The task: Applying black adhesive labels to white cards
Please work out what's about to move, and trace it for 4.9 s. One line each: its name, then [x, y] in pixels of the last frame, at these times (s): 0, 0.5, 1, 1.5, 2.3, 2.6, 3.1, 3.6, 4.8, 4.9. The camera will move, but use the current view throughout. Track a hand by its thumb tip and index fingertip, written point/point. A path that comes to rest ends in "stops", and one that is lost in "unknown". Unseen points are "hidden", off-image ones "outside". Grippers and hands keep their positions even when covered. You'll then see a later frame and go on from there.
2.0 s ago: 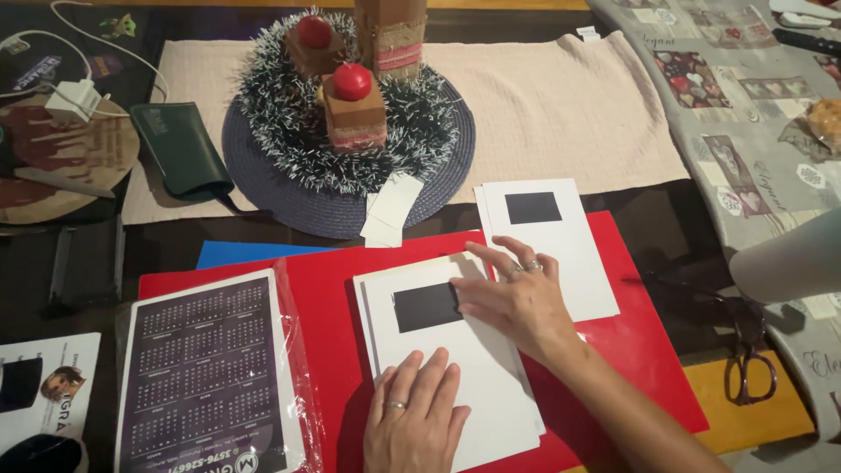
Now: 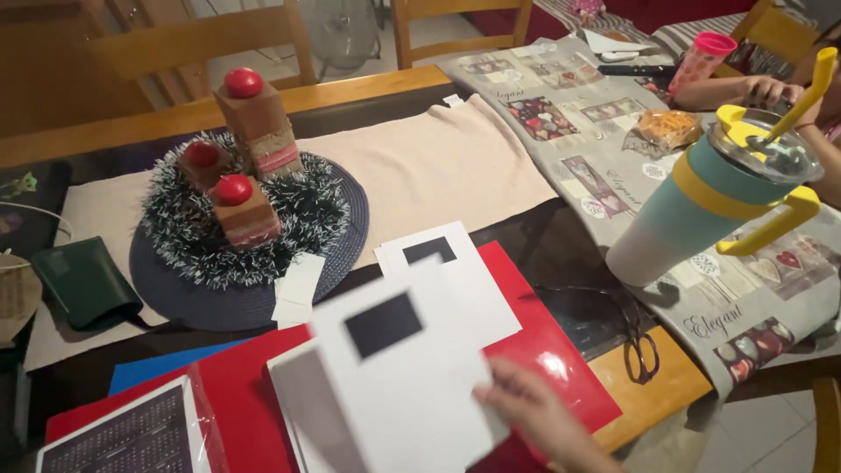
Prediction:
white card with black label: [410, 374] [450, 294] stops
stack of white-backed black labels: outside outside outside outside outside outside outside outside [203, 358] [214, 358]
right hand: [479, 389]/[475, 373] [494, 299]/[490, 292] [494, 314]/[507, 276] [451, 387]/[441, 348] [388, 439]/[392, 364] [408, 415]/[417, 351] [416, 412]/[419, 362] [411, 416]/[409, 376] [417, 407]/[415, 372] [417, 408]/[415, 372]

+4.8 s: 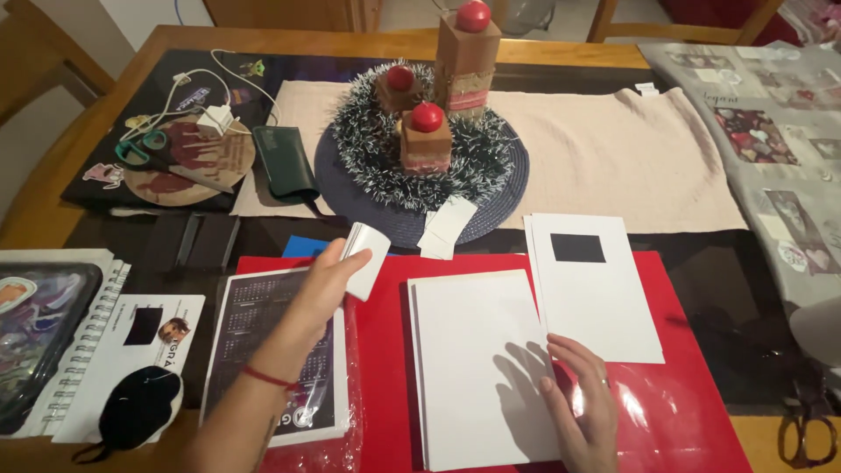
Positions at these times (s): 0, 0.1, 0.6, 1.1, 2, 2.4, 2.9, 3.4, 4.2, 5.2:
stack of white-backed black labels: [364, 260] [372, 264] [378, 268] [376, 270] [384, 269] stops
black adhesive label: hidden hidden hidden [376, 267] [489, 366] [491, 362] [498, 368] [497, 357] [498, 367] [499, 364]
left hand: [367, 254]/[351, 244] [374, 255]/[369, 241] [370, 262]/[375, 240] [379, 284]/[359, 251] [487, 370]/[484, 325] [473, 390]/[477, 373] [502, 421]/[500, 367] [519, 435]/[498, 363] [504, 433]/[495, 369] [518, 440]/[498, 364]
right hand: [544, 382]/[549, 349] [544, 382]/[549, 349] [541, 386]/[540, 357] [542, 388]/[539, 360] [509, 373]/[513, 380] [516, 381]/[539, 353] [512, 386]/[508, 374] [511, 382]/[503, 373] [511, 377]/[502, 367] [509, 375]/[505, 366]

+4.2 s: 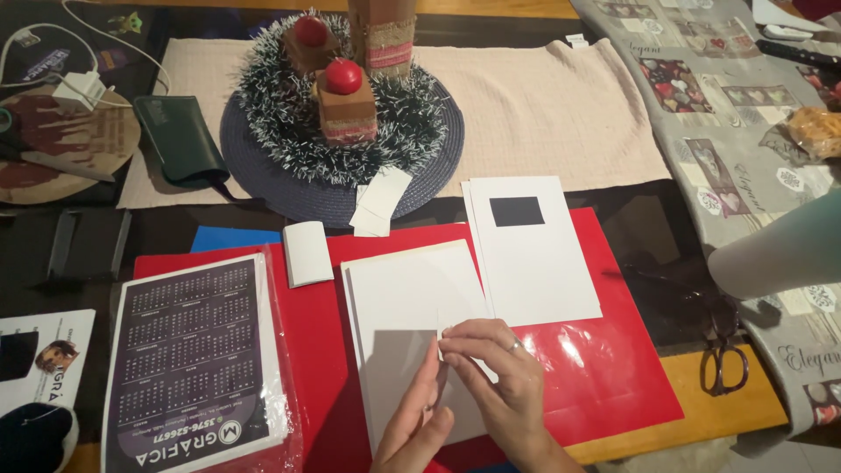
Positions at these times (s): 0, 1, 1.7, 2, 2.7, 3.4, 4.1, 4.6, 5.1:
black adhesive label: [439, 344] [439, 342] [435, 340] [434, 339] [431, 341] [409, 375] [336, 355] [406, 345] [442, 362]
white label backing paper: hidden hidden hidden hidden [438, 342] [423, 363] [386, 184] [392, 201] [392, 201]
left hand: [448, 413]/[437, 346] [461, 421]/[438, 342] [460, 416]/[436, 338] [458, 418]/[435, 341] [450, 413]/[431, 339] [408, 393]/[408, 385] [304, 402]/[303, 402] [378, 377]/[382, 383] [413, 390]/[412, 399]
right hand: [452, 354]/[442, 345] [450, 352]/[445, 344] [447, 351]/[442, 343] [447, 351]/[440, 346] [447, 354]/[437, 342] [431, 374]/[427, 370] [402, 205]/[400, 209] [461, 356]/[445, 350] [480, 344]/[477, 342]

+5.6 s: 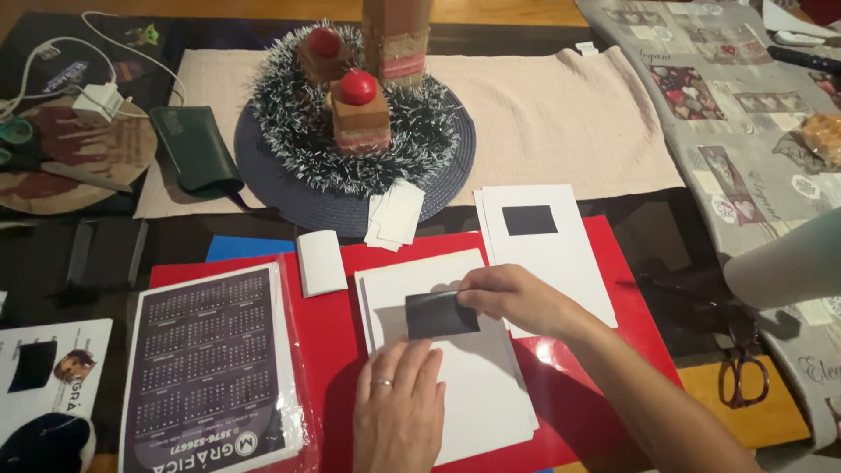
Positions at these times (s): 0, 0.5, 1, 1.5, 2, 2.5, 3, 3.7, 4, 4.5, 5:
black adhesive label: [442, 314] [426, 305] stops
right hand: [463, 293]/[469, 310] [443, 286]/[452, 300] [444, 286]/[452, 300] [442, 287]/[451, 299] [439, 294]/[452, 294] [434, 298]/[458, 290] [447, 291]/[458, 272] [426, 312]/[421, 297] [392, 315]/[391, 305] [445, 318]/[437, 289] [406, 327]/[391, 298]

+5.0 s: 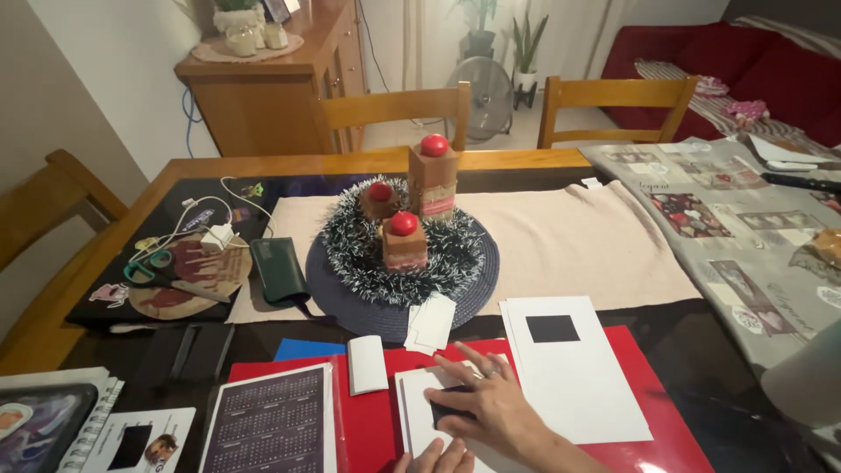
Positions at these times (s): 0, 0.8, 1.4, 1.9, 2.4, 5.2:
white card: [467, 440] [467, 440] [467, 440] [494, 467] [573, 364] [575, 367]
black adhesive label: [452, 405] [452, 405] [452, 405] [472, 419] [559, 325] [557, 330]
right hand: [444, 424]/[430, 395] [525, 454]/[536, 408] [562, 460]/outside outside [618, 379]/[629, 397] [378, 374]/[362, 350]

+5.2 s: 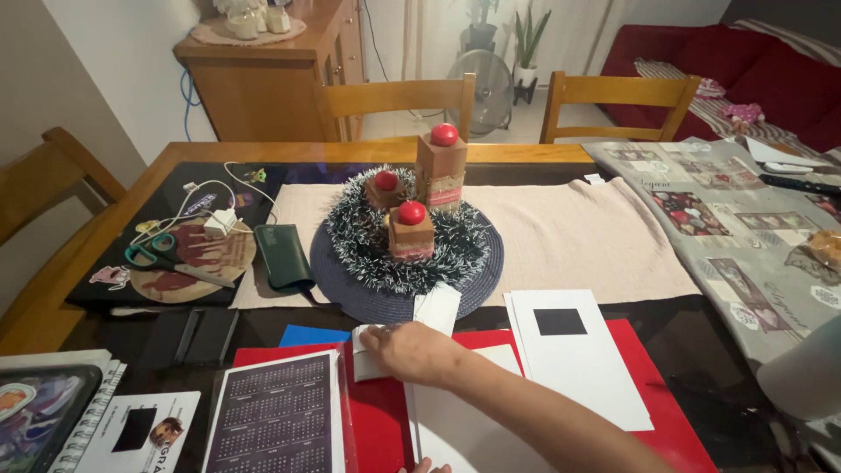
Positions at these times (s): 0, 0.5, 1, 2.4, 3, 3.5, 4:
black adhesive label: [368, 346] [377, 347] [471, 387] [481, 367] stops
right hand: [384, 362]/[368, 338] [390, 363]/[390, 366] [499, 372]/[492, 379] [513, 373]/[497, 368] [493, 388]/[491, 360] [496, 377]/[490, 365] [496, 381]/[490, 368]

